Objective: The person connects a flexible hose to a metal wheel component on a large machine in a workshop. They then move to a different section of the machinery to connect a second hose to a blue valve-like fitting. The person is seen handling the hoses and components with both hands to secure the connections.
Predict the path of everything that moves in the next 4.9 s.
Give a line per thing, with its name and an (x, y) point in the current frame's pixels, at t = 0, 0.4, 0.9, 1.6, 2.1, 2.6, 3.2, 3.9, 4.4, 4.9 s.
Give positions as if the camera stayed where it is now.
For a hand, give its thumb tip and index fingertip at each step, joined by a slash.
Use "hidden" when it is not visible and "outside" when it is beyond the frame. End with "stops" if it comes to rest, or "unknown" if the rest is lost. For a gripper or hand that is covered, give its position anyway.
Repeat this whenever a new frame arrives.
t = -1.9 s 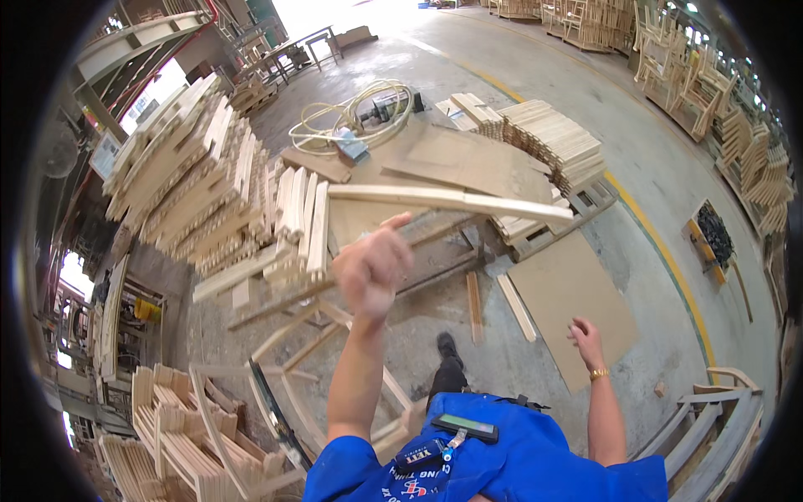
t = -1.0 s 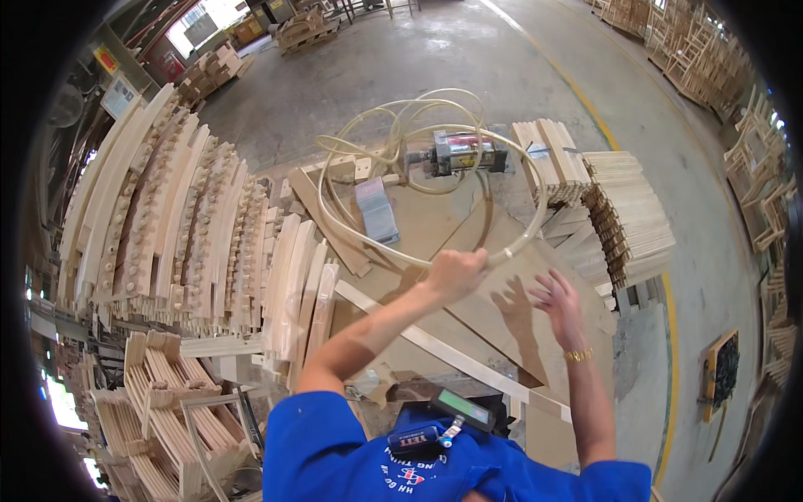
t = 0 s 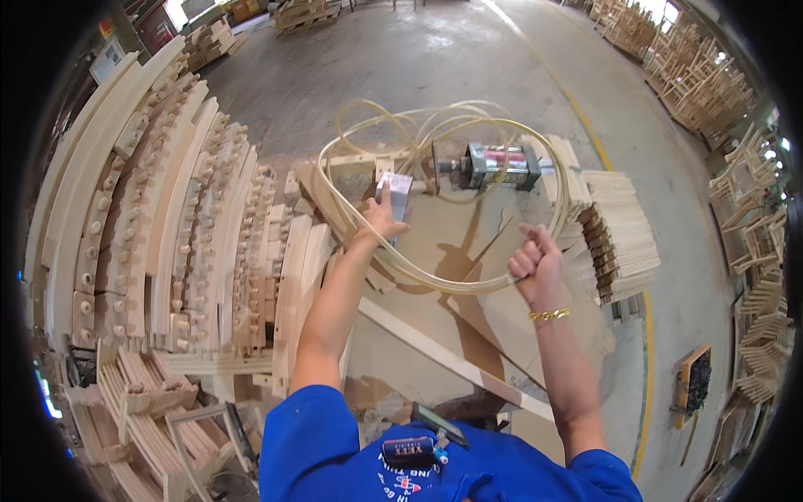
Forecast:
translucent yellowish air hose: (458, 201) (497, 198) (449, 105) (403, 193) (374, 198) (415, 167) (444, 166) (464, 115) (511, 130) (499, 123)
gray and red pedal valve: (394, 201) (397, 216) (388, 216) (343, 367) (304, 349) (345, 369) (385, 347) (378, 357) stops
left hand: (408, 221)/(382, 184) (349, 229)/(329, 212) (393, 200)/(364, 176) (347, 384)/(349, 357) (323, 367)/(300, 331) (356, 383)/(332, 342) (414, 340)/(402, 309) (373, 162)/(376, 154) (504, 141)/(501, 140) (520, 146)/(512, 136)
right hand: (543, 226)/(524, 227) (583, 194)/(575, 193) (489, 129)/(487, 121) (364, 337)/(363, 328) (346, 325)/(338, 318) (381, 350)/(376, 342) (507, 215)/(496, 209) (490, 145)/(473, 147) (521, 142)/(513, 153) (533, 149)/(523, 158)

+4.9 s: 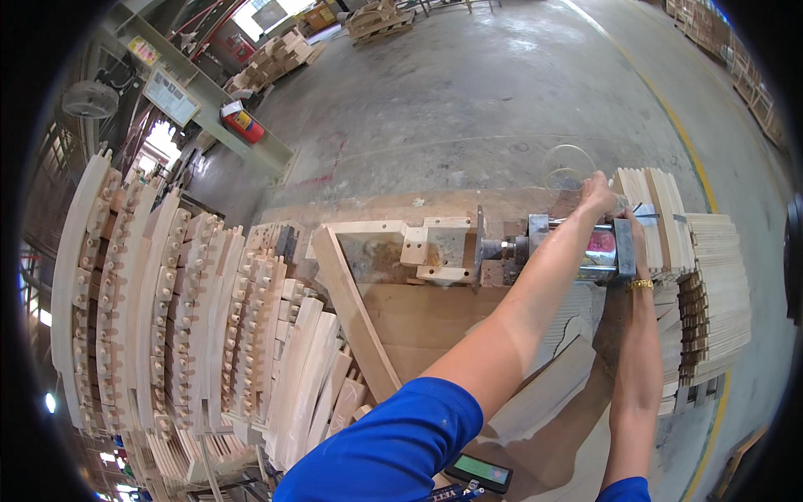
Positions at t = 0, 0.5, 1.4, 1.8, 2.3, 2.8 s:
translucent yellowish air hose: (577, 169) (600, 176) (593, 178) (585, 133) (620, 192) (608, 185)
left hand: (610, 198)/(599, 180) (603, 193)/(595, 177) (602, 173)/(596, 185) (557, 221)/(560, 219) (564, 217)/(566, 216) (566, 215)/(569, 216)
right hand: (627, 205)/(612, 217) (622, 204)/(608, 208) (621, 200)/(605, 197) (589, 136)/(589, 145) (627, 153)/(618, 160) (622, 140)/(615, 145)

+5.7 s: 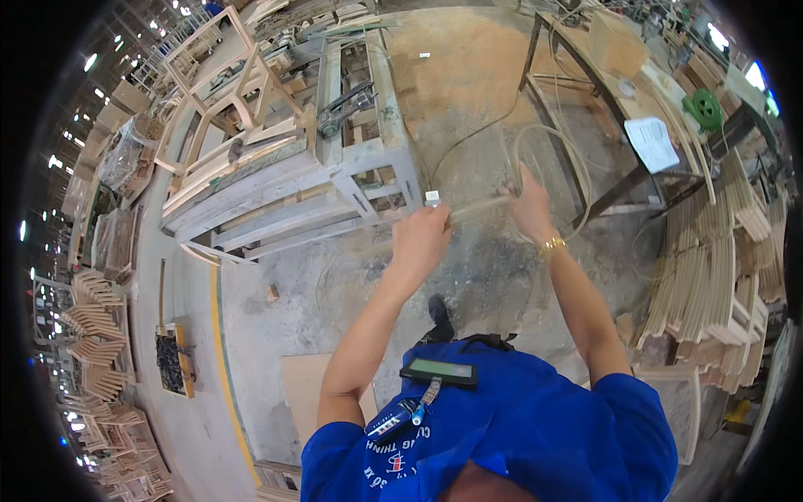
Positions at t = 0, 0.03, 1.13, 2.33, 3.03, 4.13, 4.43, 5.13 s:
translucent yellowish air hose: (521, 176) (524, 164) outside outside (376, 1) outside (462, 12) (452, 114)
left hand: (443, 223)/(440, 217) (446, 217)/(443, 211) (456, 157)/(450, 168) outside outside/(395, 1) (426, 4)/(428, 5) (469, 17)/(476, 20) (499, 68)/(505, 72)
right hand: (500, 189)/(516, 160) (507, 184)/(522, 156) outside outside/(394, 1) outside outside (440, 7)/(440, 9) (424, 43)/(418, 43)

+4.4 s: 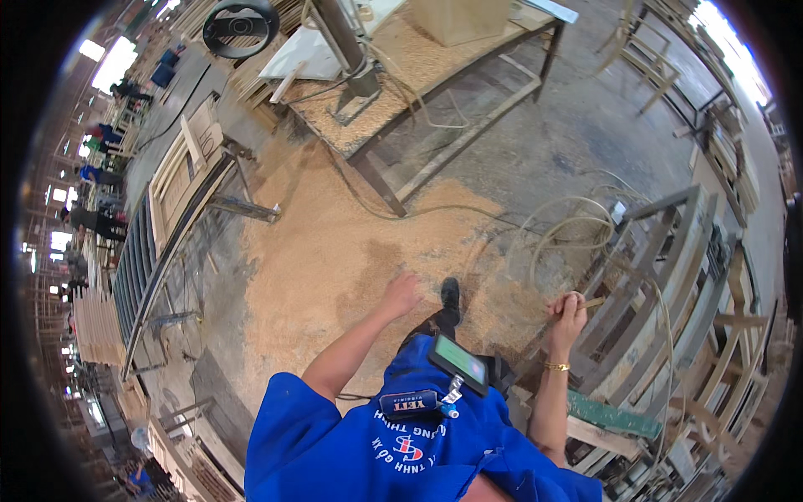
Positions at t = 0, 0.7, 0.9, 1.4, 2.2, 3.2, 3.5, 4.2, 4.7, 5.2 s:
translucent yellowish air hose: (558, 245) (540, 251) (532, 251) (506, 211) (480, 125) (382, 175) (370, 186) (362, 172) (291, 124) (293, 120)
greenish air hose: (439, 208) (439, 208) (434, 217) (431, 247) (439, 202) (422, 154) (393, 163) (384, 160) (334, 117) (332, 122)
left hand: (424, 299)/(423, 281) (420, 239)/(415, 233) (415, 223)/(410, 213) (397, 224)/(395, 225) (400, 177)/(390, 176) (350, 128)/(352, 132) (341, 137)/(343, 136) (322, 111)/(325, 121) (251, 74)/(250, 77) (242, 103)/(255, 76)
right hand: (571, 295)/(565, 299) (488, 352)/(491, 361) (484, 331)/(487, 339) (470, 228)/(471, 221) (456, 152)/(454, 143) (369, 142)/(370, 135) (348, 152)/(349, 145) (340, 151)/(338, 131) (298, 126)/(285, 100) (288, 129)/(280, 96)

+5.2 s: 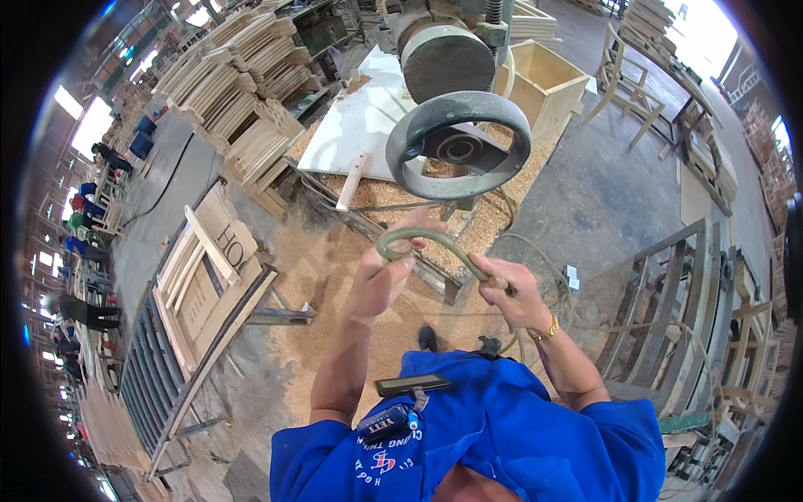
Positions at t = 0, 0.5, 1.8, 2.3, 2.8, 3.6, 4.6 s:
translucent yellowish air hose: (498, 285) (478, 327) (474, 262) (504, 280) (519, 227) (483, 225) (469, 259)
greenish air hose: (424, 233) (431, 227) (486, 271) (440, 196) (437, 191) (430, 196) (423, 167)
left hand: (413, 254)/(424, 212) (432, 217)/(394, 181) (514, 295)/(509, 266) (484, 196)/(483, 220) (465, 176)/(475, 197) (386, 108)/(413, 111) (373, 86)/(406, 94)
right hand: (481, 290)/(470, 249) (470, 319)/(461, 282) (473, 267)/(480, 253) (506, 284)/(501, 243) (506, 233)/(504, 206) (477, 233)/(483, 213) (467, 266)/(473, 244)

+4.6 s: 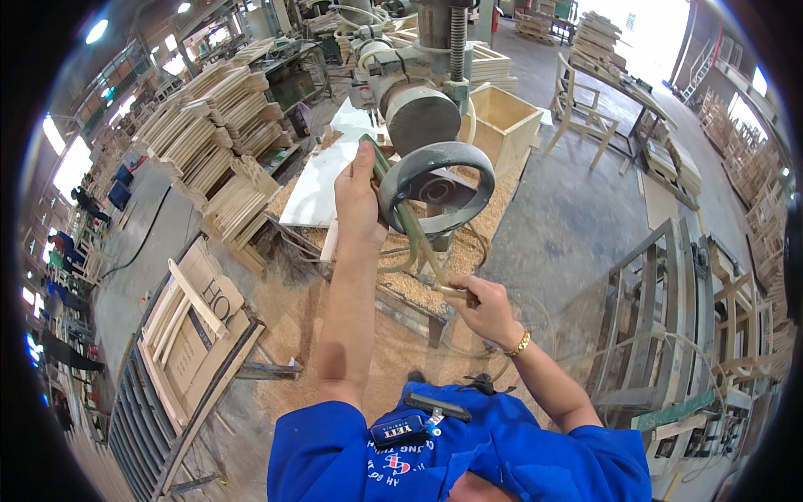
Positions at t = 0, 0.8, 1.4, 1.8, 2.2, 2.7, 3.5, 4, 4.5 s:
translucent yellowish air hose: (452, 292) (442, 300) (479, 301) (462, 280) (459, 255) (455, 255) (580, 250) (556, 264) (520, 244)
greenish air hose: (404, 213) (405, 216) (373, 181) (361, 171) (355, 168) (326, 140) (416, 221) (419, 235) (437, 134)
left hand: (358, 143)/(385, 149) (366, 155)/(377, 156) (331, 136)/(350, 135) (317, 148)/(342, 126) (381, 137)/(389, 136) (225, 71)/(251, 40) (498, 93)/(504, 81) (496, 162)/(530, 93) (364, 144)/(372, 145)
right hand: (450, 299)/(453, 279) (442, 302)/(441, 286) (472, 304)/(470, 277) (458, 289)/(455, 262) (461, 261)/(459, 249) (448, 263)/(448, 250) (519, 107)/(515, 80) (504, 132)/(498, 124) (493, 146)/(481, 158)

